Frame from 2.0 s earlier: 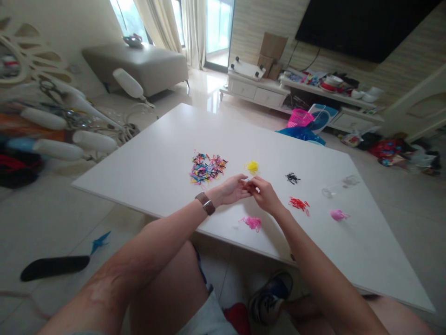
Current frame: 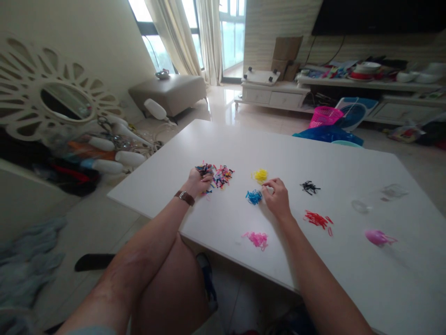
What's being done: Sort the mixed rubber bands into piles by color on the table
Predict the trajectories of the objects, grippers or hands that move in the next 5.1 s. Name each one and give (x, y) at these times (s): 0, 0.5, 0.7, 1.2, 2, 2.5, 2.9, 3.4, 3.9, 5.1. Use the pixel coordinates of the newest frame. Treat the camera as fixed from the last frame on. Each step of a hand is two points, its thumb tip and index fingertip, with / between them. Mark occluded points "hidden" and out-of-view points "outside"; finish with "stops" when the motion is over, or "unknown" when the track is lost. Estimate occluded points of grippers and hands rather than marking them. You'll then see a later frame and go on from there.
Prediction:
handful of mixed-color rubber bands: (203, 170) (206, 169) (213, 172) (244, 195) (244, 197) (249, 202) (246, 198) (244, 197) (232, 183) (237, 188)
left hand: (208, 169)/(207, 166) (209, 164)/(206, 167) (218, 168)/(216, 170) (251, 189)/(249, 194) (250, 192)/(249, 196) (257, 198)/(255, 201) (252, 193)/(250, 196) (251, 188)/(247, 194) (236, 176)/(233, 180) (242, 183)/(239, 184)
right hand: (266, 186)/(263, 187) (263, 188)/(260, 189) (261, 187)/(259, 188) (248, 194)/(247, 188) (293, 181)/(293, 181) (268, 194)/(268, 192) (253, 191)/(251, 192) (249, 192)/(248, 192) (258, 191)/(259, 191) (255, 185)/(251, 185)

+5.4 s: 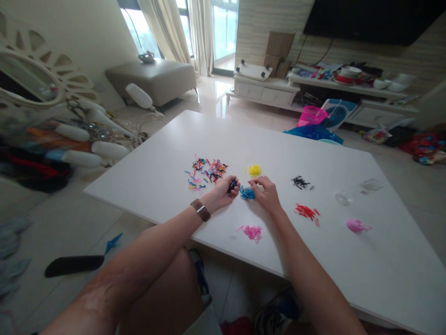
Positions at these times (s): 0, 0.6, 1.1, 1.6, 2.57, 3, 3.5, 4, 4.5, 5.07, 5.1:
handful of mixed-color rubber bands: (233, 184) (237, 188) (235, 189) (238, 195) (237, 195) (239, 196) stops
small clump of black rubber bands: hidden hidden hidden hidden hidden (241, 191) (265, 178) (302, 182) hidden hidden hidden
left hand: (237, 179)/(236, 181) (241, 182)/(241, 184) (239, 181)/(241, 181) (246, 186)/(249, 186) (246, 189)/(245, 188) (244, 188)/(245, 188) (243, 188)/(251, 187) (244, 189)/(251, 188) (244, 189)/(253, 188) (245, 189)/(249, 186) (245, 189)/(249, 186)
right hand: (251, 182)/(248, 185) (252, 184)/(251, 185) (249, 188)/(247, 186) (244, 190)/(241, 191) (240, 199)/(236, 200) (245, 192)/(243, 194) (267, 176)/(267, 177) (307, 180)/(307, 184) (261, 194)/(260, 192) (248, 195)/(247, 198) (249, 195)/(248, 198)

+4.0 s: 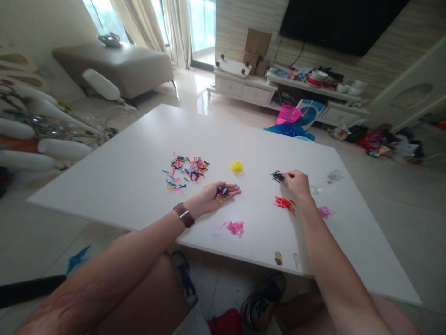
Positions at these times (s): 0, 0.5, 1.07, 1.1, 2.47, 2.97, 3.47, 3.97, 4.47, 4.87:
handful of mixed-color rubber bands: (222, 193) (222, 193) (223, 192) (223, 192) (221, 189) (220, 189) (222, 192) (222, 194) (216, 186) (217, 185)
left hand: (226, 186)/(233, 184) (226, 186)/(234, 185) (227, 186)/(231, 182) (227, 186)/(231, 182) (227, 183)/(232, 184) (225, 183)/(232, 180) (227, 185)/(234, 184) (227, 186)/(233, 185) (221, 180)/(229, 176) (220, 179)/(228, 176)
right hand: (285, 174)/(284, 178) (242, 190)/(241, 188) (230, 192)/(229, 195) (230, 191)/(230, 195) (217, 200)/(215, 203) (231, 203)/(228, 205) (231, 202)/(230, 201) (233, 196)/(232, 198) (236, 201)/(235, 203) (232, 215)/(230, 221)

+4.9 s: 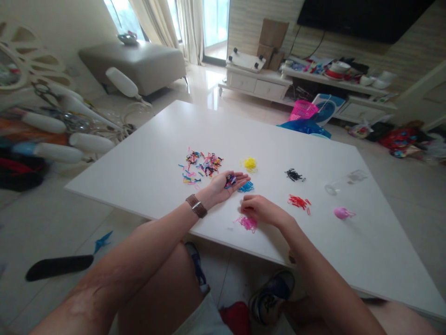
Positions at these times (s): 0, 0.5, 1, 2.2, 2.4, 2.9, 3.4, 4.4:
handful of mixed-color rubber bands: (231, 181) (231, 182) (231, 182) (232, 186) (232, 185) (233, 179) (239, 182) (240, 181)
left hand: (234, 175)/(243, 172) (237, 176)/(241, 172) (233, 170)/(242, 172) (238, 177)/(241, 175) (238, 175)/(241, 174) (227, 163)/(246, 168) (229, 162)/(252, 169) (229, 165)/(250, 168)
right hand: (245, 211)/(243, 217) (254, 167)/(252, 168) (238, 177)/(236, 175) (233, 181)/(233, 180) (232, 180)/(231, 180) (253, 204)/(253, 207) (249, 195)/(249, 195) (268, 176)/(268, 178)

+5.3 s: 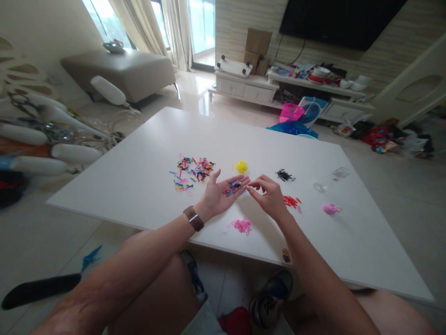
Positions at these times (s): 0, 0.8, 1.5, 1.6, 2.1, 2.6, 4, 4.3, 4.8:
left hand: (222, 170)/(242, 173) (221, 170)/(243, 174) (221, 169)/(241, 172) (222, 169)/(242, 172) (223, 171)/(243, 176) (223, 172)/(241, 175) (226, 174)/(244, 177) (227, 175)/(240, 174) (229, 176)/(242, 179)
right hand: (249, 186)/(248, 186) (241, 185)/(239, 187) (286, 172)/(286, 174) (290, 174)/(291, 177) (237, 192)/(234, 192) (234, 186)/(232, 188) (237, 193)/(234, 195) (250, 184)/(249, 186) (240, 187)/(235, 185)

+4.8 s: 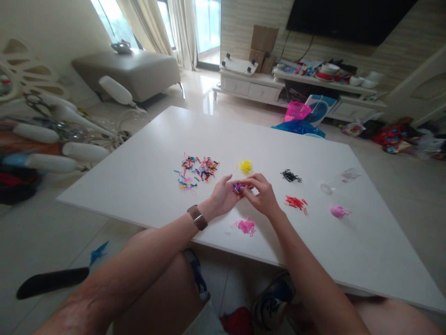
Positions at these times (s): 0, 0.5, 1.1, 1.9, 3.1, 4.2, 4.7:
left hand: (234, 176)/(247, 179) (238, 179)/(246, 185) (238, 179)/(246, 185) (236, 178)/(249, 181) (236, 177)/(248, 182) (245, 191)/(250, 185) (245, 190)/(251, 185)
right hand: (244, 187)/(240, 185) (241, 188)/(241, 192) (240, 190)/(240, 194) (248, 219)/(250, 224) (247, 178)/(245, 179) (249, 192)/(249, 194) (253, 189)/(250, 192)

